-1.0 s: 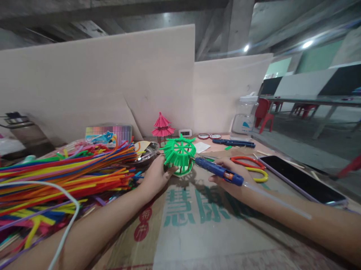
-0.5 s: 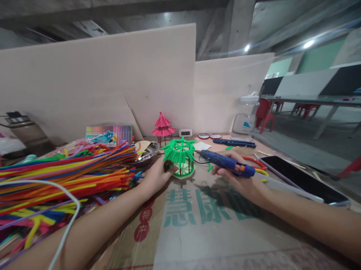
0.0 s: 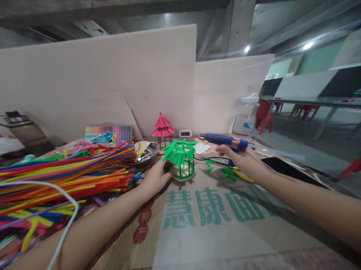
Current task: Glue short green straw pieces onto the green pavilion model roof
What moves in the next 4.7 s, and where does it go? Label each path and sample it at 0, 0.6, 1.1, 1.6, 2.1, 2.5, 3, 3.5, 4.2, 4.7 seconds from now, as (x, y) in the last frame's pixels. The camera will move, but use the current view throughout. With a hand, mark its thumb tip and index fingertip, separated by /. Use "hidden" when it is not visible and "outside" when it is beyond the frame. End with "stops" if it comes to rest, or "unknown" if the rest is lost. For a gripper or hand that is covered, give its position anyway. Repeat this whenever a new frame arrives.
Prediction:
blue hot glue gun: (225, 142) (208, 139) (211, 140) stops
short green straw piece: (210, 169) (210, 169) (210, 169) (209, 156) (197, 162) (198, 162) (198, 162) (197, 162) hidden hidden
left hand: (176, 168)/(173, 168) (177, 168)/(174, 163) (177, 168)/(175, 165) (178, 168)/(177, 159) (179, 169)/(178, 162) (179, 171)/(176, 166) (179, 171)/(175, 168) (179, 170)/(178, 163) (181, 173)/(182, 172) (181, 173)/(181, 172)
right hand: (217, 144)/(218, 151) (206, 145)/(212, 145) (213, 167)/(209, 169) (210, 157)/(212, 160) (199, 167)/(204, 177) (199, 169)/(209, 178) (197, 167)/(207, 177) (199, 171)/(195, 160) (198, 172)/(194, 159) (196, 170)/(192, 159)

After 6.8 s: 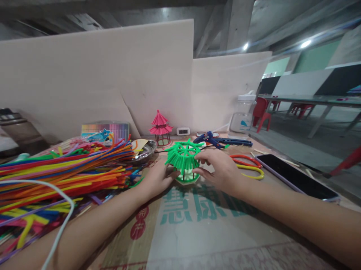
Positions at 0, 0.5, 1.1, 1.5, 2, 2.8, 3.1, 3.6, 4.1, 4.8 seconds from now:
right hand: (194, 168)/(195, 161) (190, 173)/(190, 158) (189, 172)/(190, 160) (191, 171)/(189, 158) (194, 169)/(192, 162) (195, 175)/(193, 160) (195, 185)/(191, 165) (194, 183)/(190, 167) (197, 182)/(193, 161) (216, 151)/(213, 152)

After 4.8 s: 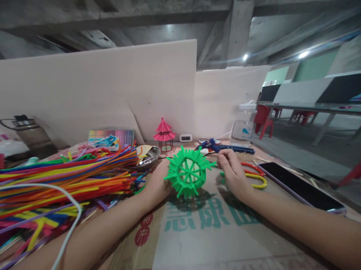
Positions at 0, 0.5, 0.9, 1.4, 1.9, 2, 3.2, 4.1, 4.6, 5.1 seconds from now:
green pavilion model: (187, 173) (187, 171) (190, 171) (196, 177) (195, 178) (194, 178) (189, 171) (189, 170) (188, 170) (186, 169)
right hand: (219, 158)/(216, 159) (201, 173)/(194, 168) (203, 179)/(194, 177) (204, 173)/(195, 171) (203, 173)/(195, 167) (205, 173)/(196, 169) (202, 172)/(200, 175) (205, 171)/(206, 176) (211, 161)/(215, 171) (223, 149)/(221, 150)

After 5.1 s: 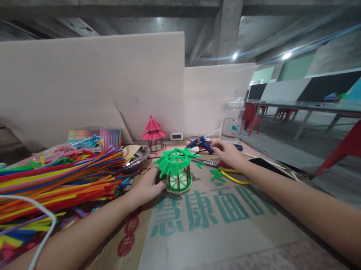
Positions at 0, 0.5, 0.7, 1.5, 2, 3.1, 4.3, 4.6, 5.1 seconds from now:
green pavilion model: (176, 170) (176, 170) (176, 171) (173, 163) (171, 159) stops
blue hot glue gun: (200, 143) (200, 143) (200, 143) (214, 141) (203, 183) (199, 188) stops
left hand: (165, 179)/(168, 171) (168, 176)/(169, 172) (168, 175)/(167, 176) (164, 174)/(168, 164) (161, 171)/(164, 160) (162, 172)/(164, 160) stops
right hand: (213, 148)/(211, 149) (221, 147)/(217, 146) (209, 150)/(206, 144) (210, 146)/(207, 148) (202, 183)/(208, 184) (200, 186)/(206, 179) (201, 187)/(206, 182) stops

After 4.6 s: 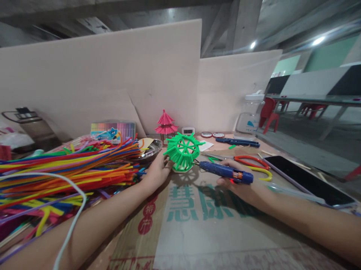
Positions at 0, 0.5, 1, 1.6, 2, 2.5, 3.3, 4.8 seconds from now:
blue hot glue gun: (225, 172) (224, 172) (229, 171) (228, 171) (227, 171) (225, 171) (210, 136) (214, 133)
left hand: (174, 161)/(177, 152) (176, 160)/(176, 152) (176, 161)/(176, 154) (175, 163)/(176, 150) (175, 161)/(178, 152) (175, 162)/(174, 158) stops
right hand: (214, 178)/(219, 174) (213, 179)/(219, 175) (216, 178)/(221, 175) (214, 176)/(221, 169) (214, 177)/(220, 171) (216, 178)/(220, 173) (209, 143)/(212, 143) (215, 140)/(216, 139)

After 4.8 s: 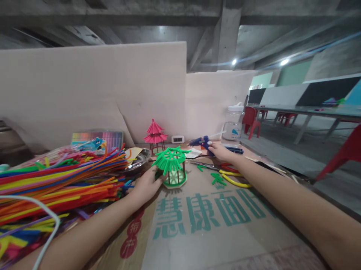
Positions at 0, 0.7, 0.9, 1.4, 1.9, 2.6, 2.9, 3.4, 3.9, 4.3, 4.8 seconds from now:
short green straw piece: hidden hidden hidden hidden (223, 151) (201, 159) (198, 168) (193, 177) (191, 178) stops
left hand: (166, 174)/(165, 171) (166, 175)/(165, 171) (166, 174)/(165, 170) (166, 174)/(165, 171) (166, 175)/(165, 171) (167, 176)/(169, 167) (168, 176)/(172, 166) (166, 178)/(168, 170) stops
right hand: (204, 149)/(204, 148) (219, 152)/(220, 152) (221, 155)/(221, 154) (218, 157)/(219, 153) (223, 151)/(224, 152) (201, 162)/(203, 163) (197, 175)/(200, 185) (196, 182)/(204, 195) (194, 181)/(203, 196) (193, 182)/(202, 197) (191, 181)/(201, 198)

